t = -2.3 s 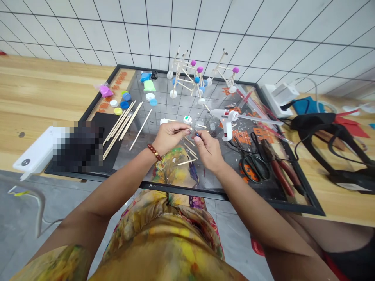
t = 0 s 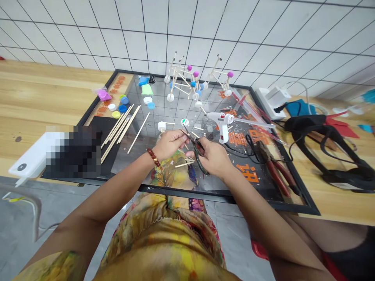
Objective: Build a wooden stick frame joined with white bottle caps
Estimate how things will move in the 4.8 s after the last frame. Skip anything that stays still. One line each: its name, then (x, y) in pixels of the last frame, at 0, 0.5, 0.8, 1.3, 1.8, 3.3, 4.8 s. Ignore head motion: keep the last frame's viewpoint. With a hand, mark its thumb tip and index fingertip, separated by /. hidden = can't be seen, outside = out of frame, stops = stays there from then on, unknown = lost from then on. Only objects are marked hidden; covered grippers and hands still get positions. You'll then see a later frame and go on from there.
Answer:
black scissors: (196, 148) (201, 151) (202, 150) (201, 151) (204, 147) (198, 143) (198, 143)
left hand: (191, 136)/(186, 144) (196, 143)/(192, 149) (194, 140)/(191, 148) (196, 142)/(191, 150) (194, 131)/(191, 137) (190, 132)/(188, 139) (195, 134)/(190, 144)
right hand: (186, 150)/(197, 151) (201, 152)/(203, 150) (203, 154)/(204, 152) (202, 154)/(205, 154) (203, 150)/(211, 151) (195, 144)/(204, 145) (199, 147)/(205, 144)

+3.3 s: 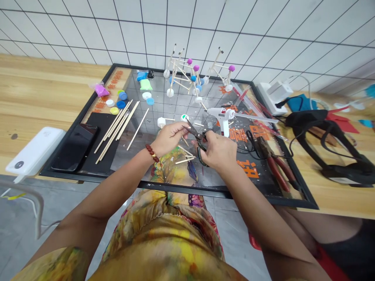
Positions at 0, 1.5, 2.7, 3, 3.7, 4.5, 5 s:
black scissors: (198, 139) (199, 139) (199, 141) (200, 141) (205, 136) (207, 146) (251, 167)
medium wooden stick: (185, 139) hidden hidden hidden (177, 134) (170, 120) (150, 97)
left hand: (191, 127)/(188, 135) (195, 129)/(190, 140) (191, 131)/(187, 140) (191, 131)/(186, 142) (189, 120)/(186, 120) (165, 102)/(163, 104) (132, 84)/(137, 93)
right hand: (195, 140)/(204, 142) (199, 143)/(205, 140) (196, 143)/(202, 144) (198, 145)/(204, 146) (199, 137)/(207, 141) (201, 150)/(214, 150) (251, 171)/(245, 170)

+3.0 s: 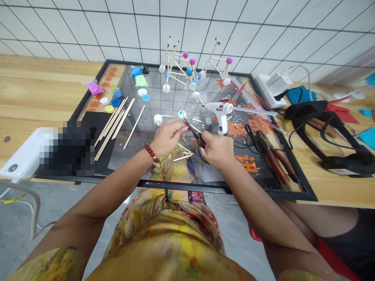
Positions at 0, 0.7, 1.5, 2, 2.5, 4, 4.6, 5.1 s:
black scissors: (197, 137) (203, 132) (205, 142) (250, 162) (245, 161) (249, 163) stops
medium wooden stick: hidden (174, 131) (167, 117) (144, 94) (165, 112) (178, 77) stops
left hand: (188, 127)/(183, 138) (185, 116)/(183, 116) (160, 98)/(158, 100) (125, 80)/(131, 89) (154, 94)/(153, 99) (177, 112)/(172, 109) stops
right hand: (196, 141)/(202, 142) (196, 134)/(204, 137) (199, 146)/(212, 146) (250, 166)/(244, 165) (240, 160)/(237, 158) (185, 78)/(191, 79) stops

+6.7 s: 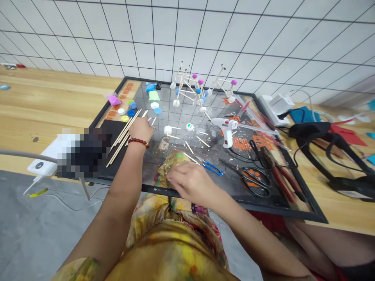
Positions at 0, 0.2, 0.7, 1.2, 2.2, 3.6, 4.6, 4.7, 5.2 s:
medium wooden stick: (149, 120) (150, 121) (165, 124) (166, 120) (170, 123) (166, 125) stops
stick frame with white bottle cap: (169, 130) (169, 130) (173, 132) (175, 124) (176, 125) (172, 133) stops
short wooden stick: (189, 147) (189, 147) (189, 147) (189, 147) (189, 147) (183, 134) stops
left hand: (151, 127)/(149, 124) (151, 128)/(150, 126) (173, 127)/(165, 131) (181, 122)/(171, 125) (185, 128)/(178, 128) (175, 132)/(168, 130) stops

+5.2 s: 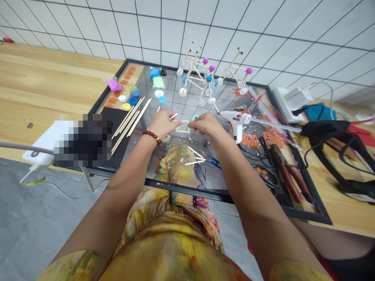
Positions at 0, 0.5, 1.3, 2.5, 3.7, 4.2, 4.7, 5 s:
medium wooden stick: (173, 116) (169, 110) (151, 118) (155, 120) stops
stick frame with white bottle cap: (178, 126) (177, 125) (177, 125) (177, 118) (178, 134) (177, 132) stops
left hand: (182, 123)/(174, 124) (175, 110)/(172, 116) (179, 120)/(175, 118) (182, 110)/(180, 108) (193, 118)/(190, 122) (191, 113)/(187, 118) (192, 116)/(187, 118) (189, 118)/(186, 119)
right hand: (188, 127)/(191, 128) (193, 119)/(194, 123) (205, 131)/(206, 133) (194, 130)/(194, 131) (195, 129)/(193, 128) (191, 132)/(191, 130) stops

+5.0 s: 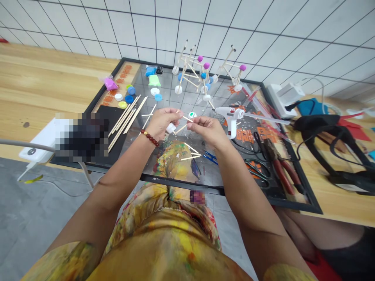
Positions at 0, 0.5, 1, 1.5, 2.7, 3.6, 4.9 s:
stick frame with white bottle cap: (171, 128) (173, 126) (176, 127) (176, 126) (186, 136) stops
left hand: (183, 114)/(181, 115) (179, 110)/(183, 111) (184, 110)/(183, 113) (184, 106)/(182, 112) (185, 118)/(183, 122) (181, 124)/(182, 122) (191, 128)/(190, 126)
right hand: (185, 125)/(187, 126) (188, 119)/(189, 126) (190, 117)/(189, 125) (188, 117)/(187, 124) (188, 122)/(191, 122) stops

